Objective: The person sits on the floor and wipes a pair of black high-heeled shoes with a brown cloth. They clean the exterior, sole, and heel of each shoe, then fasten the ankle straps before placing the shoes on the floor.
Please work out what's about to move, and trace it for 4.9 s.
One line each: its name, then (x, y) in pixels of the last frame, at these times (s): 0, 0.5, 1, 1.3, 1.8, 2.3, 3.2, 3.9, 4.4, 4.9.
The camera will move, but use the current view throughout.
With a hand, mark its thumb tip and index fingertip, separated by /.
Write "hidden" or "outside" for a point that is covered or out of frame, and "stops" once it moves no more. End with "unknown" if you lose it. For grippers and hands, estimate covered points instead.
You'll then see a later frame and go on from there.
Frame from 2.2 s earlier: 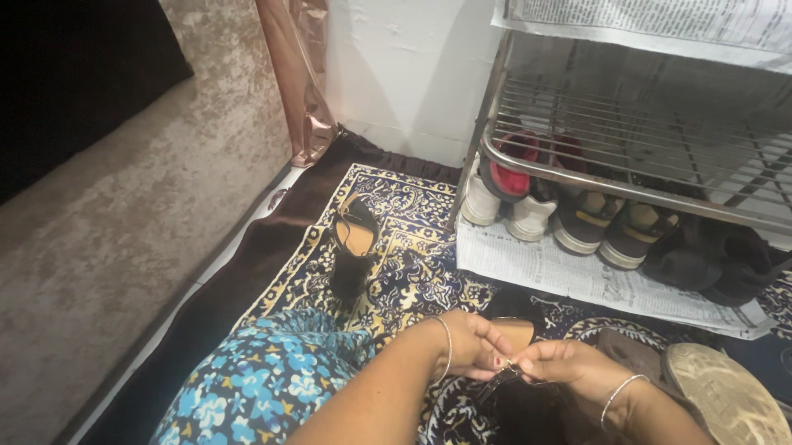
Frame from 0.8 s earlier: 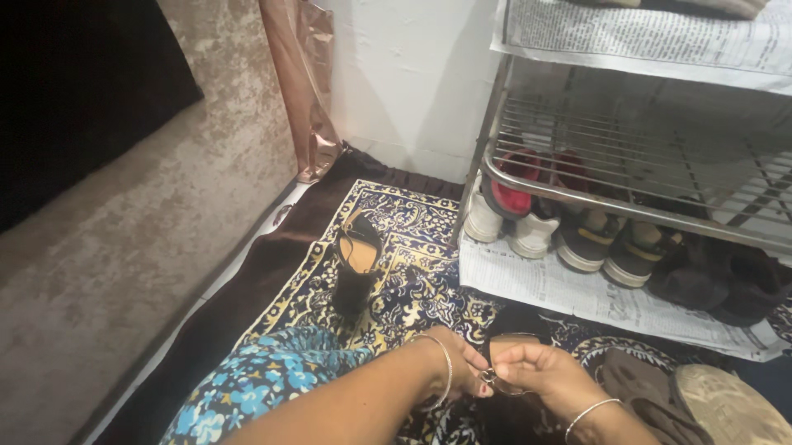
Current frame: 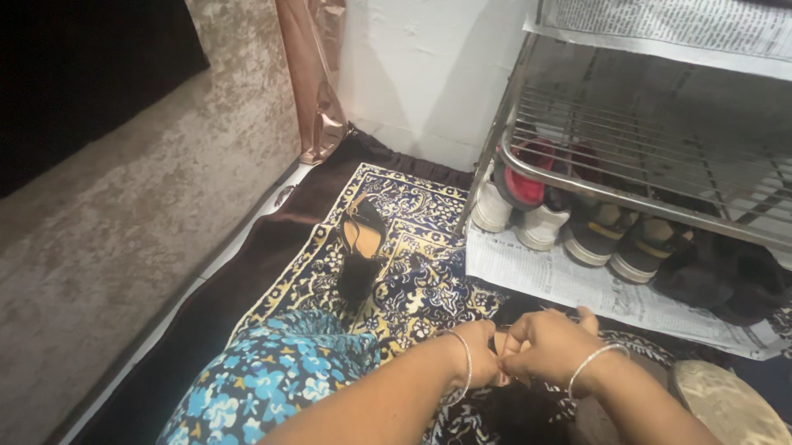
left hand: (509, 384)/(494, 344) (504, 377)/(501, 356) (496, 369)/(505, 360) (497, 366)/(506, 351) (498, 355)/(497, 337) (501, 365)/(488, 333) (515, 362)/(515, 372) (523, 359)/(518, 369) (520, 385)/(521, 371) (524, 392)/(525, 378)
right hand: (509, 370)/(519, 378) (518, 357)/(528, 350) (523, 374)/(514, 367) (520, 367)/(510, 363) (515, 367)/(499, 359) (518, 375)/(506, 368) (545, 379)/(536, 371) (539, 372)/(530, 364) (535, 368)/(528, 365) (542, 376)/(535, 375)

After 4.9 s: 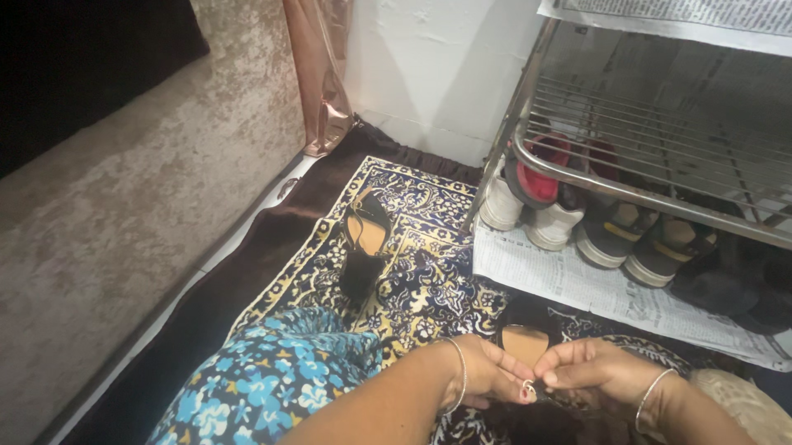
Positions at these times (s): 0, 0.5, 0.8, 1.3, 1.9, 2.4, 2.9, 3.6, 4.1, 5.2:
black high-heeled shoe: (532, 386) (547, 385) (551, 384) (548, 379) (561, 381) (554, 384) (535, 375) (545, 387) (539, 385) (560, 388)
black high-heeled shoe: (364, 248) (364, 248) (364, 248) (364, 248) (364, 248) (364, 248) (364, 248) (364, 248) (364, 248) (410, 260)
left hand: (529, 398)/(531, 382) (534, 383)/(533, 377) (529, 380)/(530, 379) (531, 380)/(532, 381) (525, 370)/(524, 371) (521, 386)/(518, 364) (515, 380)/(515, 370) (518, 380)/(529, 377) (500, 358)/(508, 362) (424, 296)/(413, 268)
right hand: (549, 380)/(540, 379) (551, 380)/(543, 381) (546, 372)/(539, 372) (542, 381)/(535, 376) (535, 365)/(555, 353) (537, 345)/(552, 335) (533, 400)/(543, 386) (609, 363)/(581, 366) (594, 362)/(560, 363) (538, 418)/(534, 370)

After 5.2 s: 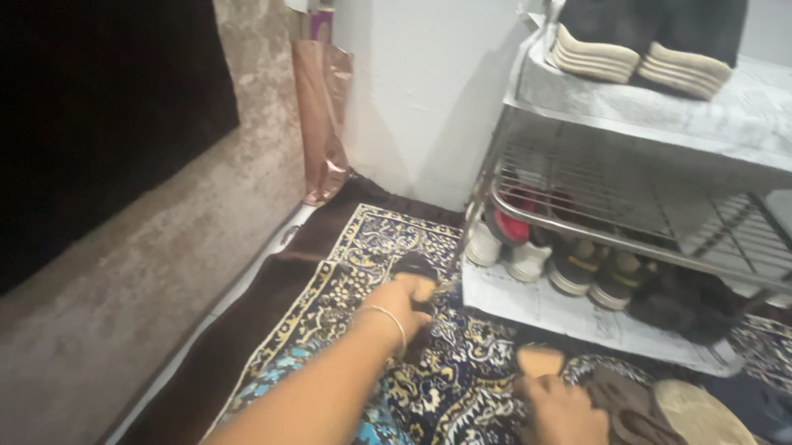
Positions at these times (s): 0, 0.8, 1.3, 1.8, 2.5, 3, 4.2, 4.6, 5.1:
black high-heeled shoe: (542, 377) (600, 343) stops
black high-heeled shoe: (411, 294) (492, 372) (499, 384) (507, 385) stops
left hand: (427, 324)/(416, 300) (514, 352)/(484, 366) (501, 326)/(507, 337) (511, 342)/(516, 333) (530, 347)/(527, 343) (523, 345)/(536, 343) (526, 358)/(532, 352) (524, 361)/(529, 358) (524, 368)/(529, 367)
right hand: (530, 432)/(524, 388) (487, 418)/(512, 391) (494, 433)/(523, 395) (558, 330)/(545, 330) (562, 360)/(549, 348) (552, 358)/(542, 350) (557, 389)/(558, 391) (549, 357)/(538, 357) (546, 364)/(539, 367)

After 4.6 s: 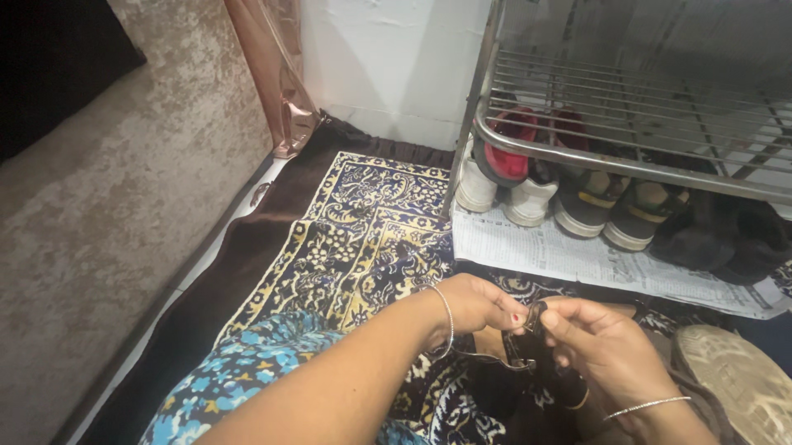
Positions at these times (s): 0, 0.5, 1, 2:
left hand: (518, 323)/(524, 318) (518, 331)/(524, 328) (518, 311)/(528, 306) (509, 296)/(521, 288)
right hand: (547, 317)/(534, 317) (543, 326)/(536, 328) (540, 325)/(534, 308) (569, 336)/(564, 338)

